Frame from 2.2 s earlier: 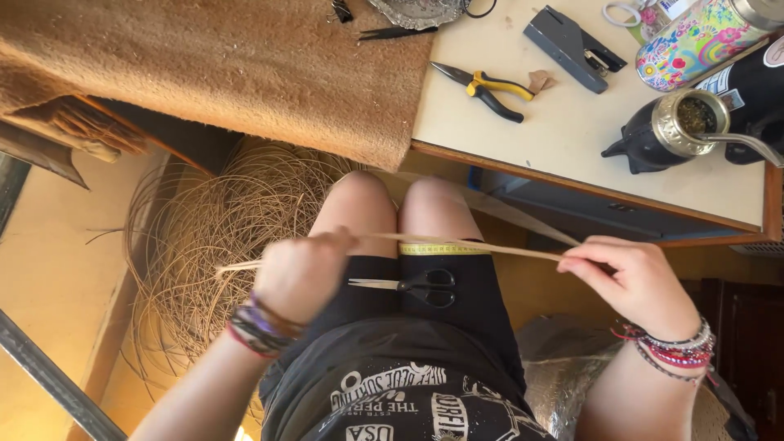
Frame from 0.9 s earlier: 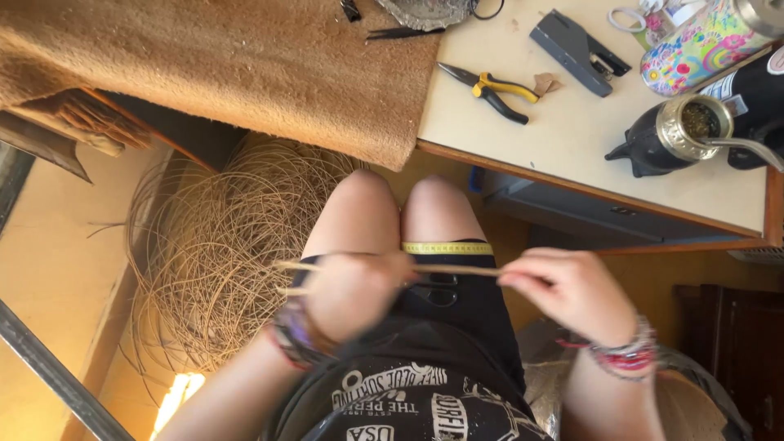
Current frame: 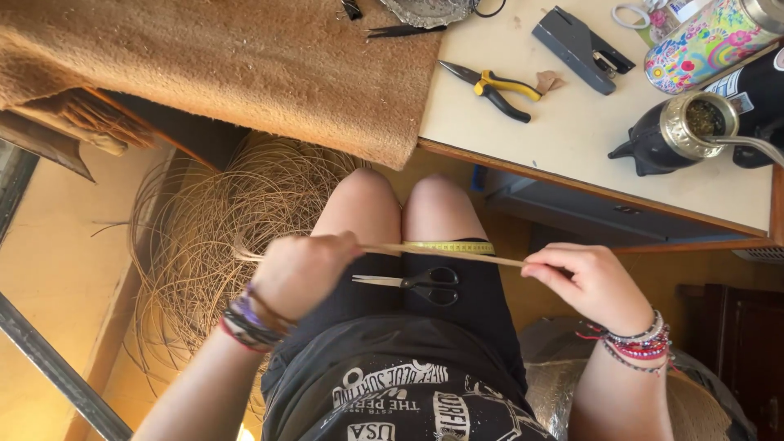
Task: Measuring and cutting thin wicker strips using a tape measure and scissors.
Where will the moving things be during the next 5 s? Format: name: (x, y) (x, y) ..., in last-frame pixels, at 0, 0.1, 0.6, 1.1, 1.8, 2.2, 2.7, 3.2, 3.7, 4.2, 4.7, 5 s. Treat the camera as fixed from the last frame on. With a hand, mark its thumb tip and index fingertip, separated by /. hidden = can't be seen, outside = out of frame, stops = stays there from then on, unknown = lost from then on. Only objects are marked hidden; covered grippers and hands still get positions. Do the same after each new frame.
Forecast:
black-handled scissors: (412, 283) (412, 283) (412, 283) (412, 283) (410, 280) (456, 259) (459, 275) (411, 290) (411, 304) stops
bundle of thin wicker strips: (398, 249) (391, 241) (355, 282) (413, 267) (376, 220) (407, 247) (434, 275) (385, 206) (463, 242) (455, 200) (422, 211) (387, 216)
left hand: (360, 252)/(345, 255) (335, 244)/(323, 247) (453, 282)/(434, 279) (436, 276)/(418, 247) (370, 228)/(374, 250) (412, 253)/(408, 270) (436, 286)/(432, 310) (381, 219)/(394, 230) (462, 250)/(471, 246) (456, 207)/(480, 196) (387, 181)/(415, 197) (281, 180)/(302, 180)
right hand: (529, 271)/(523, 271) (533, 267)/(526, 270) (451, 271)/(450, 276) (463, 258)/(460, 265) (441, 296)/(427, 275) (462, 310)/(441, 279) (457, 317)/(451, 302) (443, 305)/(435, 282) (470, 230)/(456, 238) (451, 230)/(432, 225) (465, 238)/(463, 247) (520, 250)/(522, 260)

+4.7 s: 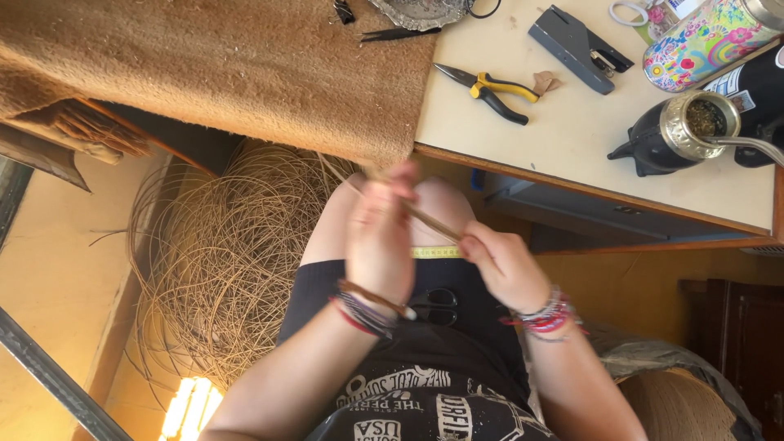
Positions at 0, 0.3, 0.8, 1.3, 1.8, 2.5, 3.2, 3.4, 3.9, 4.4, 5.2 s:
bundle of thin wicker strips: (419, 214) (384, 220) (368, 276) (398, 226) (409, 235) (413, 247) (436, 258) (401, 223) (418, 239) (360, 286) (433, 255)
left hand: (383, 185)/(412, 201) (276, 186)/(297, 185) (463, 282)/(445, 280) (308, 238)/(318, 238) (344, 257)/(363, 252) (380, 223)/(380, 216) (416, 259)/(419, 251) (329, 228)/(307, 231) (388, 253)/(404, 240) (465, 288)/(454, 258) (425, 268)/(409, 253)
right hand: (464, 240)/(461, 249) (520, 251)/(522, 261) (462, 276)/(465, 277) (556, 261)/(571, 280) (566, 261)/(572, 277) (554, 265)/(554, 273) (502, 263)/(507, 265) (576, 257)/(584, 276) (531, 262)/(523, 259) (479, 278)/(488, 276) (500, 267)/(483, 259)

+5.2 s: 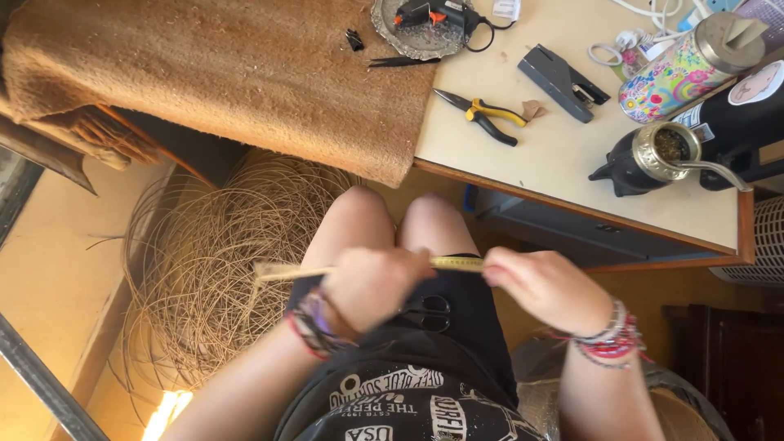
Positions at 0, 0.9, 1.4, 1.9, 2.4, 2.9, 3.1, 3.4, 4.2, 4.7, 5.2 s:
black-handled scissors: (414, 312) (414, 312) (414, 312) (404, 308) (461, 269) (461, 277) (462, 287) (459, 281) (409, 309) stops
bundle of thin wicker strips: (431, 263) (412, 259) (435, 254) (387, 222) (419, 260) (435, 268) (440, 284) (406, 232) (409, 220) (423, 217) (457, 240)
left hand: (424, 275)/(410, 261) (396, 263)/(389, 260) (432, 260)/(423, 259) (389, 227)/(384, 247) (407, 259)/(408, 287) (427, 275)/(422, 298) (432, 291)/(427, 311) (405, 244)/(411, 264) (408, 231)/(420, 248) (422, 223)/(439, 219) (454, 248)/(462, 267)
right hand: (494, 276)/(478, 269) (510, 267)/(496, 264) (456, 249)/(454, 239) (431, 319)/(419, 297) (454, 304)/(442, 279) (457, 313)/(445, 291) (463, 322)/(442, 306) (453, 325)/(443, 296) (438, 254)/(437, 254) (419, 264)/(415, 261) (464, 243)/(478, 202)

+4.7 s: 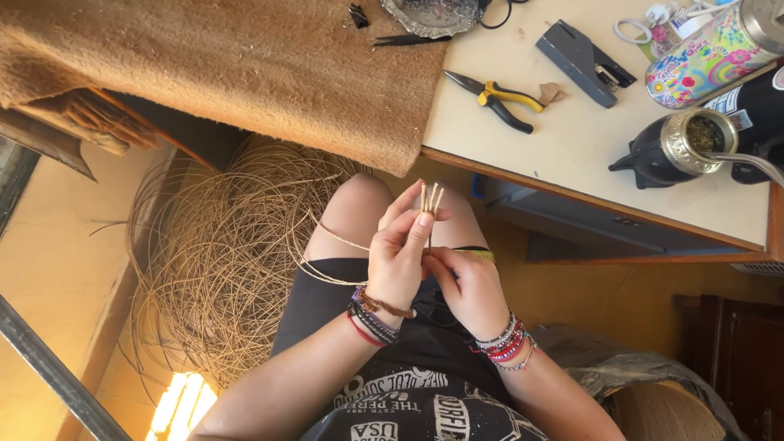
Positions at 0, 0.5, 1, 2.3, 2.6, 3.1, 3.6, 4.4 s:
bundle of thin wicker strips: (429, 208) (465, 235) (459, 227) (388, 253) (414, 240) (367, 286) (411, 234) (419, 254)
left hand: (428, 216)/(446, 212) (461, 243)/(469, 262) (455, 232)/(465, 241) (469, 296)/(449, 263) (376, 238)/(388, 227) (461, 313)/(444, 242) (329, 242)/(310, 239) (366, 257)/(343, 236)
right hand: (424, 257)/(420, 254) (472, 238)/(488, 194) (456, 246)/(473, 197) (480, 275)/(469, 270) (521, 253)/(514, 251) (479, 291)/(492, 295) (579, 272)/(594, 290) (551, 281)/(562, 293)

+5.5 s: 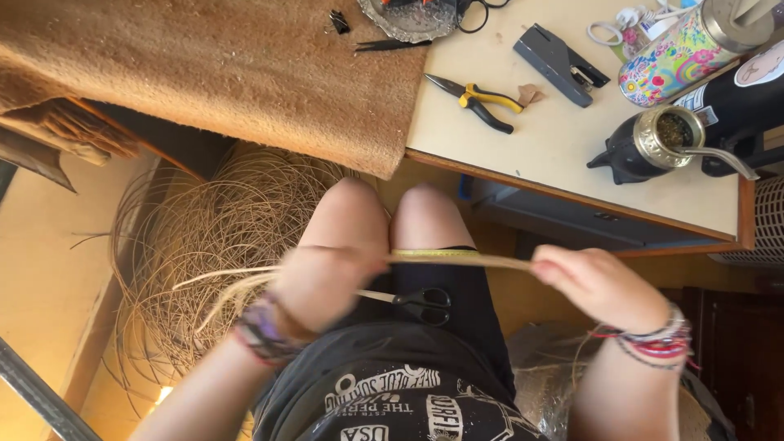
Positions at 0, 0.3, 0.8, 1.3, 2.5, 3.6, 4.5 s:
black-handled scissors: (404, 300) (404, 300) (404, 300) (404, 300) (404, 300) (457, 271) (408, 307)
bundle of thin wicker strips: (410, 258) (408, 263) (400, 245) (404, 256) (423, 242) (427, 261) (394, 214)
left hand: (366, 265)/(380, 261) (391, 282)/(377, 232) (347, 250)/(325, 254) (371, 267)/(357, 269) (416, 248)/(409, 251) (415, 269)/(414, 289) (392, 224)/(400, 239)
right hand: (536, 271)/(542, 281) (502, 275)/(496, 273) (535, 268)/(545, 282) (508, 272)/(493, 266) (438, 244)/(435, 229) (460, 312)/(436, 283) (437, 309)/(428, 294)

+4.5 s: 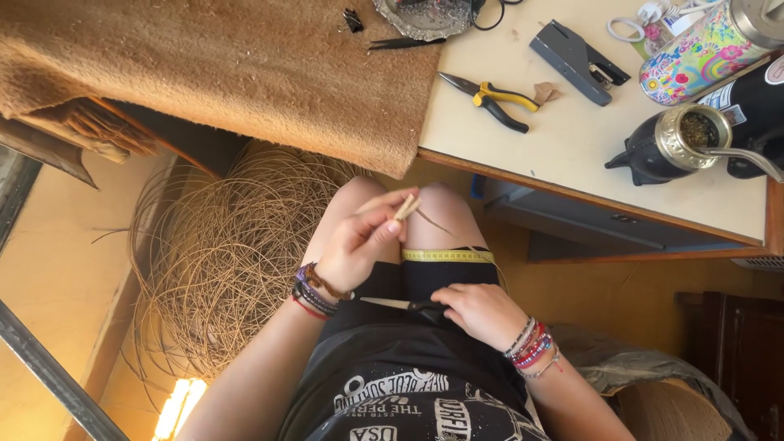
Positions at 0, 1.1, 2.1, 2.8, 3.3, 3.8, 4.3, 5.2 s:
bundle of thin wicker strips: (403, 212) (457, 204) (399, 226) (402, 241) (411, 252) (374, 295) (411, 235) (410, 239)
left hand: (401, 222)/(408, 238) (459, 210)/(479, 209) (304, 173)/(324, 184) (317, 231)/(304, 260) (356, 256)/(377, 229) (478, 316)/(465, 266) (343, 244)/(326, 236) (365, 255)/(341, 227)
right hand: (446, 308)/(437, 293) (456, 238)/(453, 241) (482, 244)/(498, 243) (516, 293)/(535, 307) (544, 276)/(542, 276) (479, 304)/(500, 309) (562, 289)/(566, 300) (546, 284)/(547, 289)

